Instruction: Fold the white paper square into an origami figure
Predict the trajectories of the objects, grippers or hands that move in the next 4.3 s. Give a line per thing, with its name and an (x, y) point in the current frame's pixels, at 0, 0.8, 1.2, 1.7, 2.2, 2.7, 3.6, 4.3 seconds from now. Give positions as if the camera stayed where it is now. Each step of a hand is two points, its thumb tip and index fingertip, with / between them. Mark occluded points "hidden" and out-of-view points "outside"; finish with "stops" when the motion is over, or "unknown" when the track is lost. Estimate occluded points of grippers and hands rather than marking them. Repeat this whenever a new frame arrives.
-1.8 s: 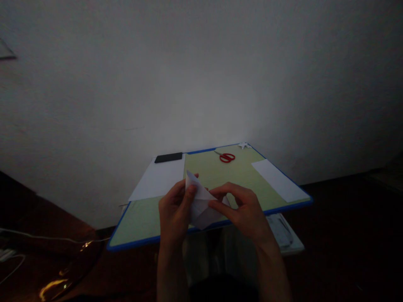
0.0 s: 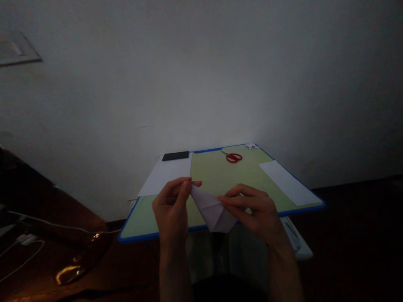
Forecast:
folded white origami paper: (214, 208) (219, 203) (216, 210) (216, 213) (214, 215) (213, 204) (214, 197) (223, 188)
left hand: (190, 181)/(189, 181) (187, 178)/(195, 182) (193, 180)/(196, 197) (191, 181)/(197, 196) (188, 180)/(191, 197) (196, 180)/(195, 198) (199, 182)/(194, 205) (211, 193)/(205, 208)
right hand: (225, 204)/(216, 201) (228, 197)/(221, 191) (225, 202)/(219, 195) (225, 207)/(219, 201) (222, 207)/(216, 200) (222, 198)/(216, 194) (227, 191)/(223, 187) (236, 183)/(238, 176)

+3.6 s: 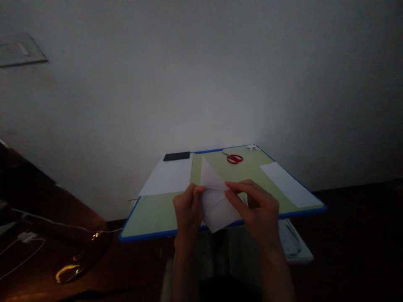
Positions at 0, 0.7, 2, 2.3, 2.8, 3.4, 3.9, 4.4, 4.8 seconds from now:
folded white origami paper: (217, 197) (225, 188) (226, 191) (221, 190) (216, 188) (212, 194) (220, 200) (223, 207) (223, 207)
left hand: (202, 182)/(197, 205) (213, 193)/(207, 208) (220, 195)/(216, 177) (203, 182)/(207, 193) (209, 182)/(212, 187) (208, 181)/(208, 182) (220, 192)/(220, 191) (223, 201)/(229, 197) (221, 203)/(231, 197)
right hand: (229, 192)/(225, 187) (238, 184)/(240, 177) (239, 179)/(234, 168) (230, 185)/(237, 165) (229, 184)/(235, 165) (224, 193)/(218, 193) (225, 188)/(223, 187) (231, 193)/(232, 198) (230, 193)/(230, 200)

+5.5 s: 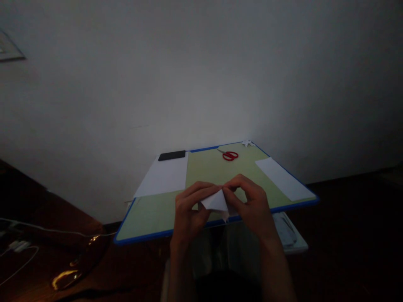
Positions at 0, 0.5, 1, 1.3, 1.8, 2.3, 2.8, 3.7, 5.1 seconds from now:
folded white origami paper: (218, 204) (213, 200) (216, 201) (210, 198) (210, 198) (213, 202) (212, 200) (214, 198) (212, 200)
left hand: (218, 198)/(224, 191) (210, 187)/(210, 181) (215, 190)/(212, 182) (207, 188)/(202, 179) (208, 188)/(203, 179) (213, 194)/(206, 178) (206, 190)/(204, 182) (210, 189)/(208, 173) (209, 191)/(206, 185)
right hand: (223, 189)/(224, 194) (216, 190)/(213, 182) (219, 187)/(217, 186) (215, 203)/(211, 182) (218, 193)/(213, 184) (219, 192)/(215, 188) (221, 190)/(217, 189) (221, 191)/(211, 179) (220, 191)/(212, 185)

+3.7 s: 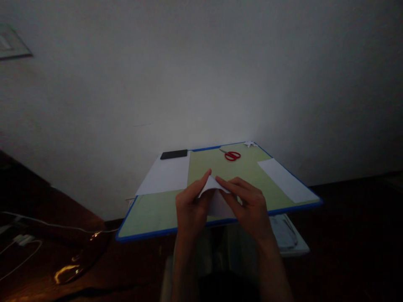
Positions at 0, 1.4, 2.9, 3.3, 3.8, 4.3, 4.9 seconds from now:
folded white origami paper: (217, 197) (214, 200) (221, 196) (219, 198) (217, 204) (217, 206) (218, 208)
left hand: (212, 189)/(211, 172) (212, 191)/(208, 184) (215, 186)/(211, 180) (213, 186)/(212, 183) (212, 186)/(212, 186) (214, 188)/(212, 190) (213, 189)/(213, 190)
right hand: (223, 191)/(214, 178) (223, 190)/(215, 185) (229, 185)/(223, 176) (229, 188)/(218, 176) (223, 191)/(215, 185) (222, 193)/(212, 186) (223, 194)/(211, 187)

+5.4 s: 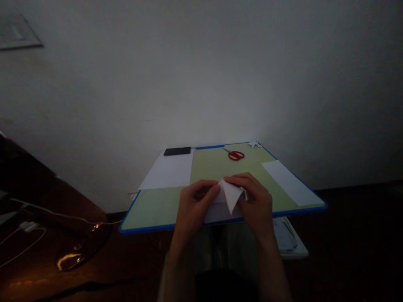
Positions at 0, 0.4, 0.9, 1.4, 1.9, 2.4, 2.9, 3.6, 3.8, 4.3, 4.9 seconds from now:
folded white origami paper: (224, 201) (222, 205) (223, 202) (225, 197) (225, 196) (232, 206) (227, 199) (233, 197) (231, 194) (232, 195) (231, 197)
left hand: (221, 187)/(221, 187) (217, 181)/(221, 185) (220, 186)/(220, 180) (226, 189)/(222, 185) (230, 192)/(229, 192) (232, 198)/(234, 204) (228, 196)/(228, 197) (227, 195)/(226, 193) (224, 192)/(225, 192) (227, 191)/(227, 190) (228, 194)/(228, 194)
right hand: (231, 188)/(223, 179) (231, 190)/(219, 179) (230, 187)/(226, 177) (231, 187)/(228, 177) (234, 189)/(236, 190) (237, 199)/(237, 202) (232, 195)/(230, 189) (234, 197)/(237, 190) (238, 195)/(241, 189) (237, 195)/(236, 189) (236, 196)/(233, 194)

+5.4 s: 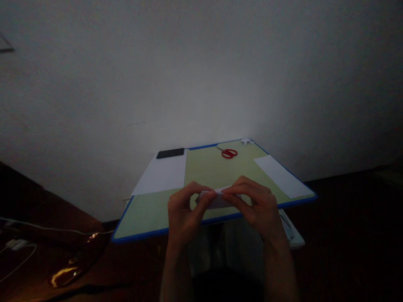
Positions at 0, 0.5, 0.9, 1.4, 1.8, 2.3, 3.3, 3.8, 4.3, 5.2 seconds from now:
folded white origami paper: (219, 198) (220, 202) (219, 199) (226, 194) (224, 187) (222, 185) (223, 194) (224, 196) (227, 196) (224, 200)
left hand: (214, 194)/(213, 198) (216, 195)/(216, 200) (211, 191)/(211, 198) (223, 196)/(215, 177) (214, 196)/(211, 188) (224, 194)/(224, 187) (220, 192)/(217, 194) (219, 193)/(217, 193) (221, 194)/(220, 190) (221, 197)/(220, 200)
right hand: (224, 196)/(221, 196) (221, 197)/(218, 196) (226, 191)/(226, 195) (228, 188)/(227, 180) (238, 189)/(247, 186) (229, 191)/(234, 189) (228, 189)/(228, 191) (229, 189)/(230, 191) (232, 186)/(233, 189) (223, 194)/(228, 197)

